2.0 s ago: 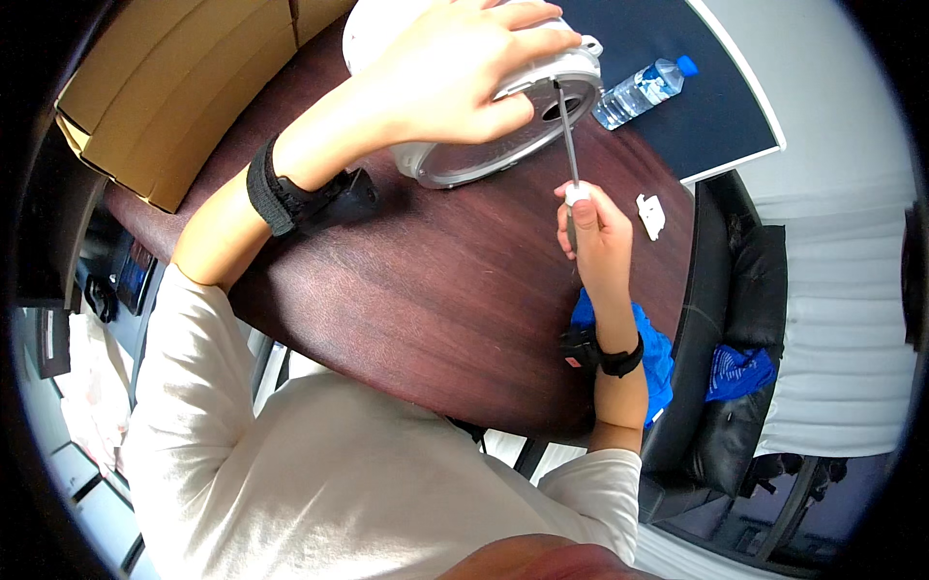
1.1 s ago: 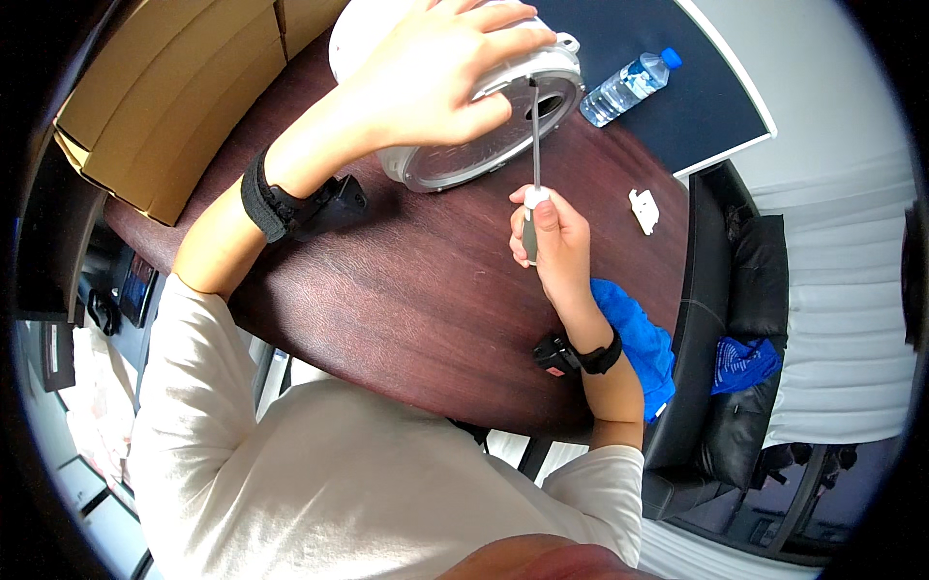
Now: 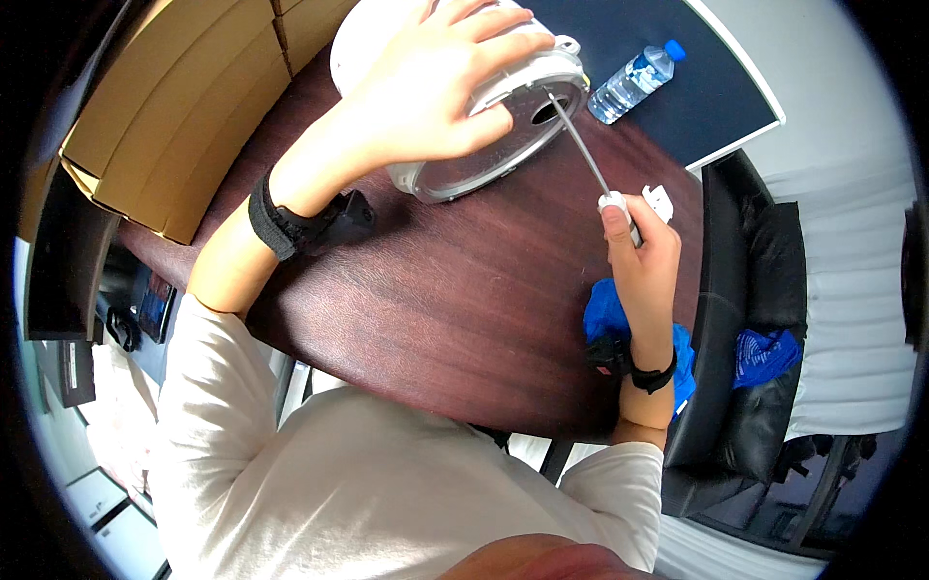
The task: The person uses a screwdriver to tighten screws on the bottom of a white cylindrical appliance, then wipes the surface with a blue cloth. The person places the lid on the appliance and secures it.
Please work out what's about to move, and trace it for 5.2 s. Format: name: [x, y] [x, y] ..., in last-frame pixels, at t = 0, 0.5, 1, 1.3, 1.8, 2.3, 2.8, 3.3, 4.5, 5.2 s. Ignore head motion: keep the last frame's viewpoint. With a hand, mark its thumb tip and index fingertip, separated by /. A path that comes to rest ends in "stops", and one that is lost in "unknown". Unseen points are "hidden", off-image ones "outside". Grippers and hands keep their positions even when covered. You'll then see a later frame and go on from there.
white cylindrical appliance: [459, 90] [474, 95] [479, 95] [482, 95] [476, 95] [472, 97] [468, 97] [464, 91] [469, 95] [482, 92]
screwdriver with grey and white handle: [598, 174] [586, 173] [591, 166] [613, 155] [622, 144] [628, 121] [612, 126] [594, 156] [538, 185] [636, 151]
right hand: [601, 205]/[604, 210] [588, 210]/[609, 204] [590, 210]/[626, 195] [618, 197]/[656, 175] [634, 185]/[663, 161] [654, 161]/[679, 131] [631, 167]/[659, 147] [609, 195]/[619, 196] [542, 207]/[521, 245] [652, 178]/[630, 214]

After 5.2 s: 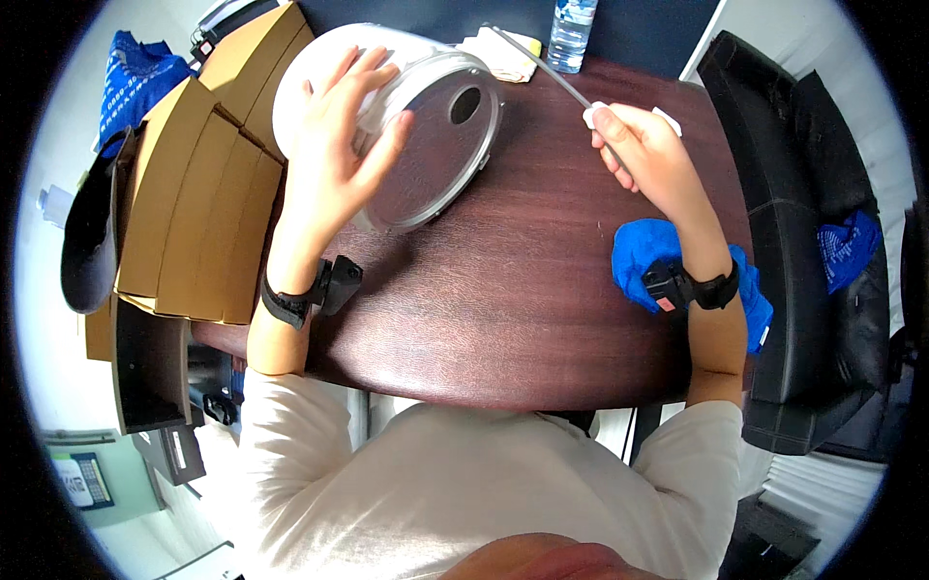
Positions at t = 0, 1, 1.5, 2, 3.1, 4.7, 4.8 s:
white cylindrical appliance: [389, 116] [385, 123] [415, 94] [399, 102] [395, 103] [388, 99] [389, 99]
screwdriver with grey and white handle: [566, 87] [620, 79] [577, 124] [556, 128] [557, 106] [546, 127] [546, 126]
left hand: [400, 113]/[395, 72] [360, 142]/[332, 80] [424, 115]/[383, 51] [431, 85]/[412, 34] [426, 99]/[443, 33] stops
right hand: [591, 104]/[600, 150] [630, 100]/[646, 135] [599, 150]/[629, 153] [577, 164]/[618, 148] [585, 143]/[611, 126] [556, 159]/[593, 182] [559, 159]/[597, 179]

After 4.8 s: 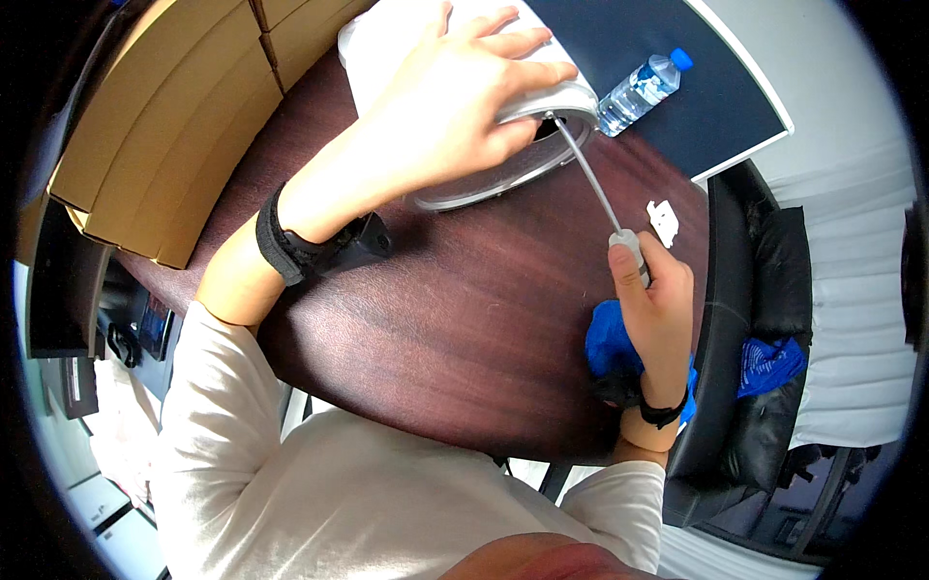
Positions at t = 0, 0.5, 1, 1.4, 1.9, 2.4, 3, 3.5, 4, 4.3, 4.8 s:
screwdriver with grey and white handle: [605, 203] [608, 205] [606, 206] [600, 208] [596, 202] [553, 225] [612, 200] [655, 187] [654, 200] [654, 195] [668, 183]
right hand: [608, 243]/[625, 271] [612, 244]/[631, 274] [609, 250]/[631, 279] [596, 252]/[613, 269] [603, 243]/[598, 267] [579, 242]/[530, 299] [612, 246]/[644, 253] [668, 242]/[701, 227] [676, 255]/[710, 224] [680, 249]/[714, 218] [698, 231]/[739, 200]

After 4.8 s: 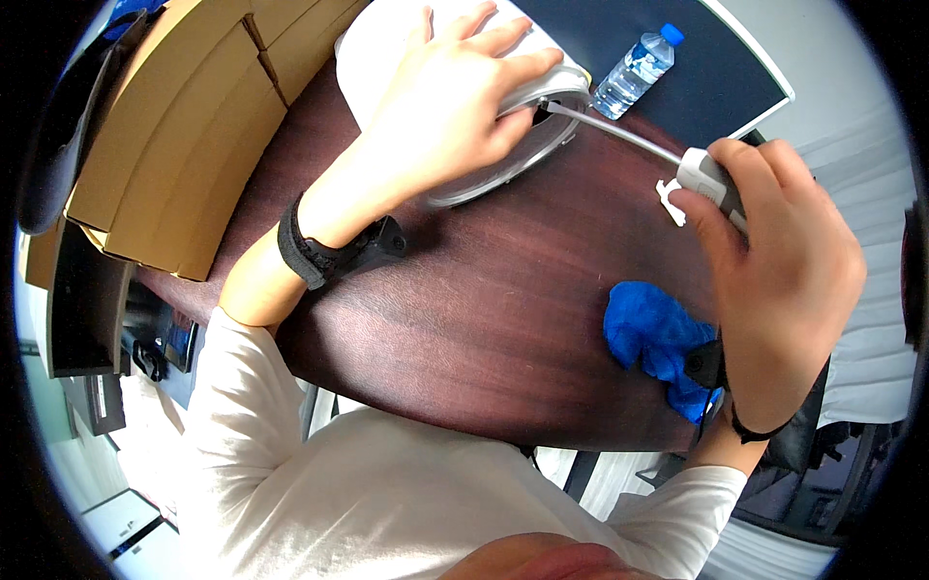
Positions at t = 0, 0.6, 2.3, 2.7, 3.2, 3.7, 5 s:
screwdriver with grey and white handle: [662, 152] [650, 159] [595, 197] [599, 197] [615, 188] [602, 189] [612, 189]
right hand: [698, 197]/[734, 161] [667, 190]/[709, 185] [601, 241]/[600, 245] [603, 242]/[609, 240] [622, 235]/[640, 230] [622, 215]/[595, 241] [619, 230]/[626, 227]

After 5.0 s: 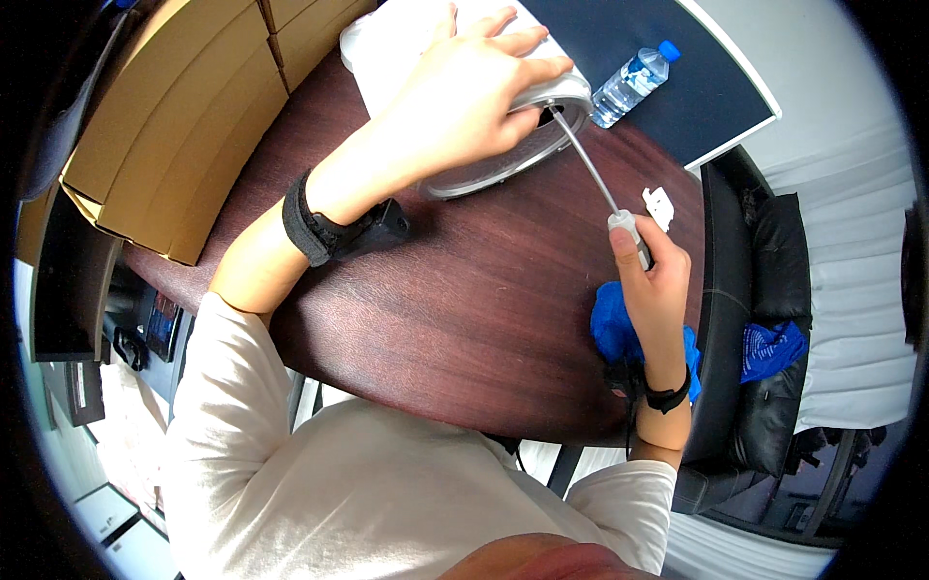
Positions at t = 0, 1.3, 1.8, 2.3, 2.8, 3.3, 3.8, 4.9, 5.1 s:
screwdriver with grey and white handle: [605, 191] [604, 191] [606, 187] [603, 192] [603, 190] [615, 185] [569, 203] [612, 183] [601, 186]
right hand: [611, 230]/[616, 228] [608, 225]/[606, 228] [608, 223]/[611, 223] [607, 230]/[609, 228] [607, 225]/[609, 226] [626, 217]/[621, 234] [595, 221]/[554, 253] [617, 216]/[625, 233] [616, 207]/[599, 246]

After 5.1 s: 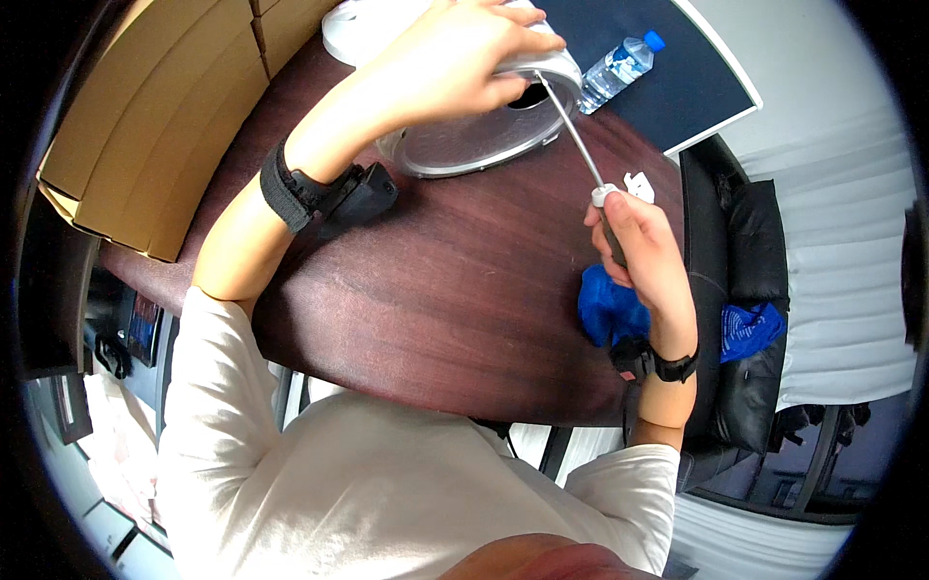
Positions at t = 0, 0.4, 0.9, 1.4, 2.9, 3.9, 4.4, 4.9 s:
screwdriver with grey and white handle: [594, 170] [566, 183] [593, 171] [608, 172] [623, 147] [596, 173] [601, 170] [605, 170]
right hand: [609, 191]/[591, 228] [596, 199]/[554, 240] [602, 208]/[609, 216] [613, 210]/[631, 205] [634, 174]/[642, 187] [602, 209]/[611, 211] [609, 204]/[622, 207] [611, 204]/[629, 203]

